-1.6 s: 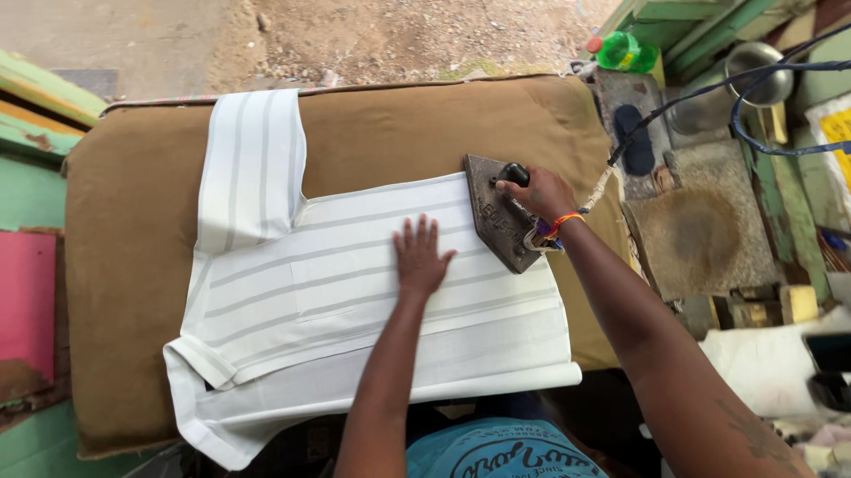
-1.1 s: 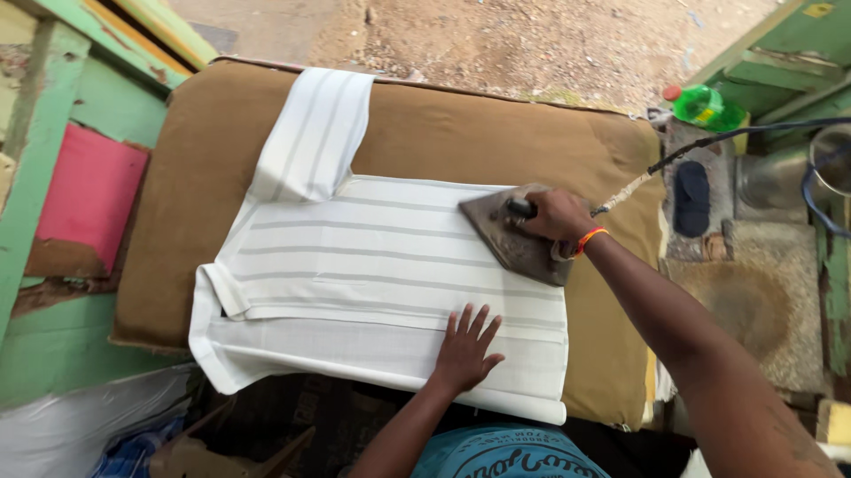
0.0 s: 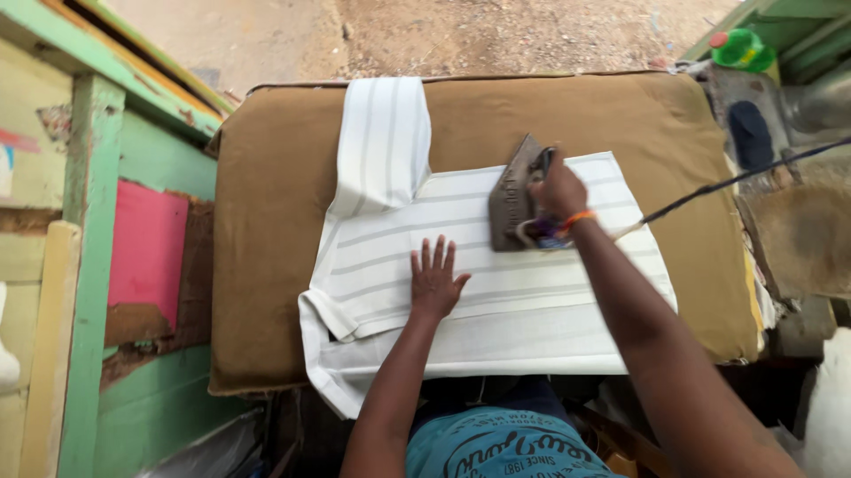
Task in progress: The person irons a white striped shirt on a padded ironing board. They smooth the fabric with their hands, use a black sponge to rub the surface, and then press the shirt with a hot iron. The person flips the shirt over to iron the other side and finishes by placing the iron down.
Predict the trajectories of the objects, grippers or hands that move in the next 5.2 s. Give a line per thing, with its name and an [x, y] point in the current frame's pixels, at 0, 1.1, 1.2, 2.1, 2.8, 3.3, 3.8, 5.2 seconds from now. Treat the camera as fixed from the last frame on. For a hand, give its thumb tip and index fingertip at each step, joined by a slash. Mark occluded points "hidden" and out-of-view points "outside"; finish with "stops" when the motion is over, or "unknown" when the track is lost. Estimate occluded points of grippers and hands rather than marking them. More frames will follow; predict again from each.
heavy metal iron with black handle: [523, 199] [591, 188] [604, 187] [596, 203] [633, 267] [581, 278] [448, 299] [542, 280]
white striped shirt: [465, 266] [465, 266] [465, 266] [465, 266] [465, 266] [465, 266] [451, 248] [430, 271]
left hand: [470, 277]/[452, 245] [556, 296]/[529, 269] [573, 299]/[548, 270] [573, 328]/[557, 301] [519, 370]/[502, 351] [512, 366]/[498, 354] [513, 371]/[508, 360] [603, 326]/[599, 315]
right hand: [536, 186]/[562, 152] [604, 172]/[586, 135] [618, 172]/[598, 136] [621, 187]/[618, 169] [654, 280]/[648, 262] [595, 285]/[589, 268] [453, 303]/[451, 287] [561, 282]/[518, 258]

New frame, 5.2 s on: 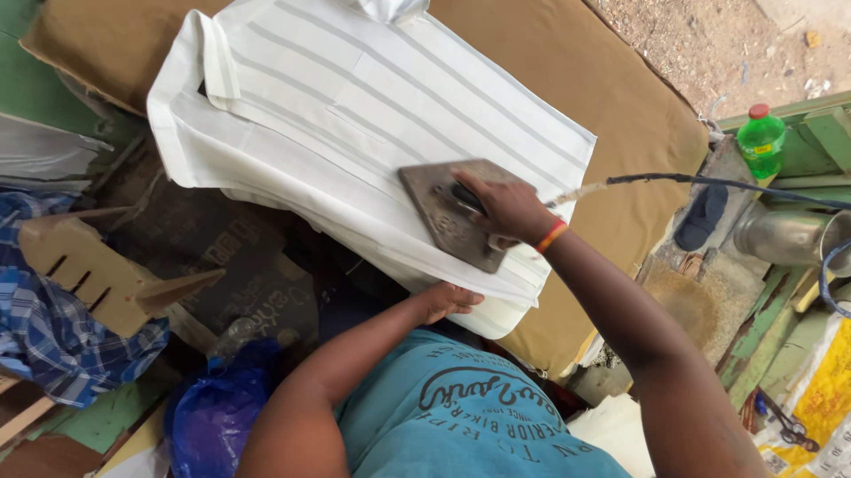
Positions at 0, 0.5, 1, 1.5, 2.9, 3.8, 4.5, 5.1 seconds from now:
heavy metal iron with black handle: [461, 210] [554, 252] [573, 192] [520, 149] [370, 94] [366, 140] [377, 116] [371, 127]
white striped shirt: [372, 139] [398, 145] [397, 153] [398, 165] [392, 169] [412, 160] [411, 139] [411, 139]
left hand: [480, 298]/[484, 292] [491, 307]/[496, 293] [508, 300]/[514, 280] [379, 231]/[364, 194] [315, 173]/[322, 161] [310, 175]/[320, 164] [369, 85]/[389, 73] [390, 118]/[387, 99]
right hand: [476, 222]/[457, 171] [557, 256]/[572, 239] [593, 187]/[610, 183] [537, 142]/[546, 128] [363, 91]/[369, 56] [440, 208]/[448, 205] outside unknown

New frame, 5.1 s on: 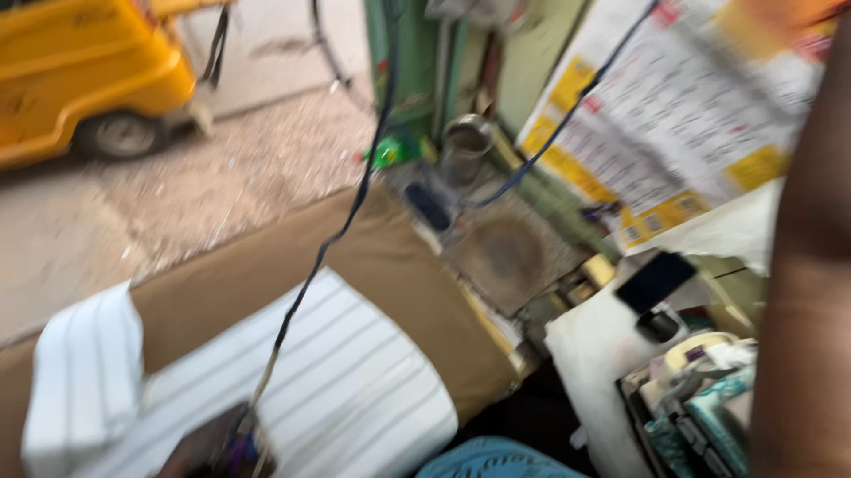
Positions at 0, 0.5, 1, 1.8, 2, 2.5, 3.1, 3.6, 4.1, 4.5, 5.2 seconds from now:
heavy metal iron with black handle: [223, 449] [320, 364] [383, 306] [364, 256] stops
white striped shirt: [286, 392] [286, 392] [286, 392] [286, 392] [218, 450] [217, 437] [254, 412] [239, 428] [224, 448] [231, 445] [254, 420]
left hand: [220, 431]/[204, 427] [320, 369]/[314, 361] [352, 471]/[354, 452] outside outside outside outside outside outside outside outside

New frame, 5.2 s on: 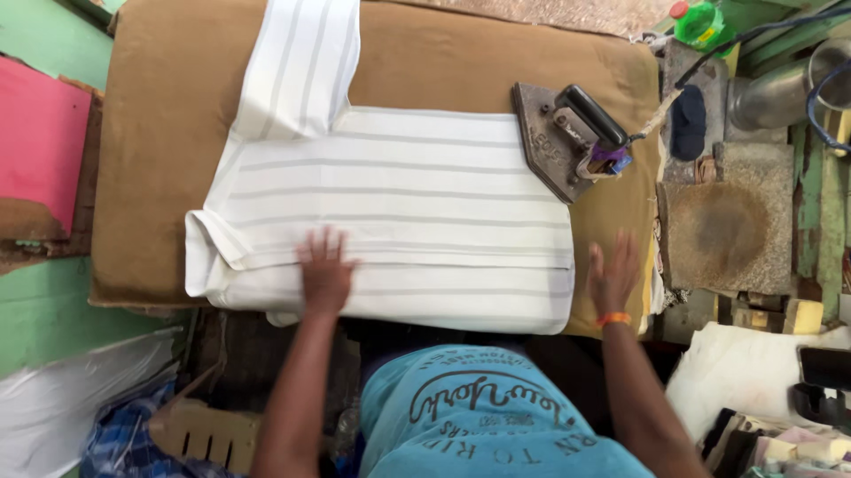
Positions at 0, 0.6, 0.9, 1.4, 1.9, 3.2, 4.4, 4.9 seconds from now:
heavy metal iron with black handle: [565, 138] [568, 129] [569, 146] [571, 235] [568, 239] [687, 264] [684, 247] [684, 247]
white striped shirt: [386, 212] [386, 212] [386, 212] [386, 212] [386, 212] [409, 210] [338, 196] outside
left hand: [357, 261]/[340, 234] [415, 268]/[391, 242] [412, 265]/[379, 242] [456, 289]/[434, 258] [362, 311]/[328, 322] [229, 258]/[205, 264] [147, 259]/[133, 243] outside
right hand: [591, 246]/[620, 229] [588, 109]/[588, 81] [586, 131]/[595, 100] [578, 226]/[594, 197] [584, 231]/[573, 198] [689, 228]/[696, 219] [554, 246]/[550, 237] [625, 134]/[633, 121]

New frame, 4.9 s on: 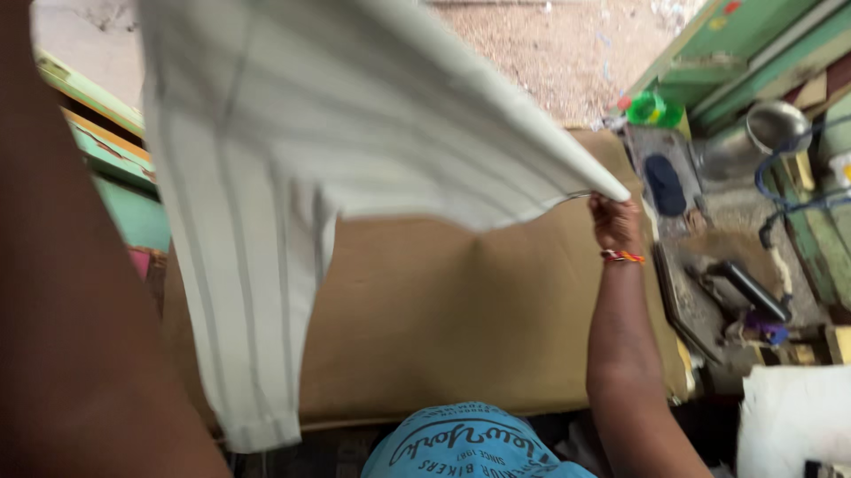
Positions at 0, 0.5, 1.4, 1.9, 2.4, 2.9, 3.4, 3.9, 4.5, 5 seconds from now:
heavy metal iron with black handle: [725, 305] [725, 305] [725, 305] [725, 305] [725, 305] [725, 305] [725, 305] [725, 305] [704, 271] [634, 291]
white striped shirt: [359, 119] [415, 155] [427, 218] [431, 224] [394, 208] [412, 255] [420, 240] [410, 250] stops
left hand: [197, 126]/[188, 106] [229, 219]/[230, 216] [361, 125]/[359, 122] [350, 116]/[347, 119] [212, 356]/[205, 362] outside [276, 336]/[272, 347] [436, 336]/[418, 302] [447, 286]/[417, 267] [530, 336]/[527, 319]
right hand: [603, 194]/[608, 182] [614, 183]/[617, 178] [585, 252]/[568, 242] [591, 256]/[571, 243] [593, 240]/[568, 239] [577, 232]/[540, 225] [491, 327]/[493, 294] [457, 341]/[459, 309] [709, 259]/[734, 247] [632, 294]/[634, 284]

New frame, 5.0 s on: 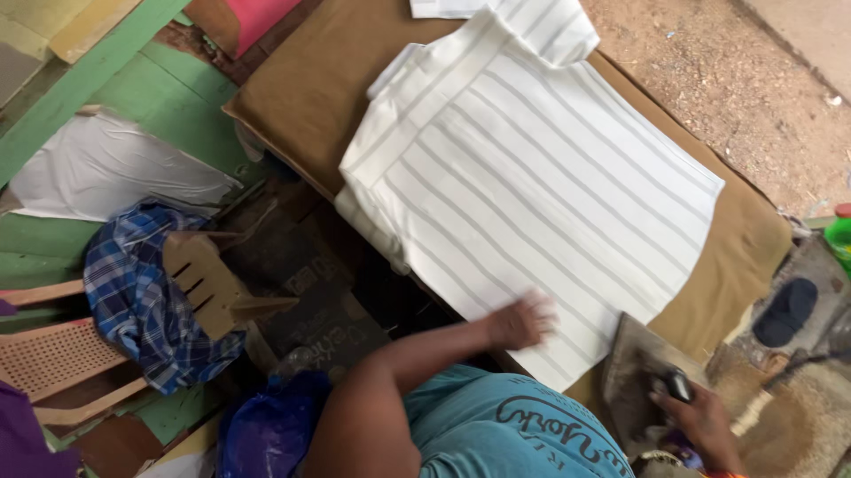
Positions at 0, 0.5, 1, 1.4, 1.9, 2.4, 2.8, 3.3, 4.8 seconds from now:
heavy metal iron with black handle: [654, 396] [471, 248] [434, 197] [421, 194] [418, 190] [471, 287] [446, 229] [420, 183] [563, 368]
white striped shirt: [532, 193] [518, 172] [520, 146] [521, 173] stops
left hand: [539, 342]/[549, 330] [359, 162]/[348, 169] [370, 167]/[357, 178] [290, 243]/[293, 253] [378, 391]/[376, 397] [381, 327]/[379, 322] [379, 303]/[378, 299] [330, 283]/[330, 278] [495, 247]/[503, 213]
right hand: [655, 395]/[661, 391] [463, 243]/[475, 230] [428, 197]/[442, 189] [404, 163]/[418, 163] [404, 163]/[396, 139] [476, 276]/[499, 249] [442, 209]/[459, 189] [412, 151]/[421, 139] [555, 368]/[566, 360]

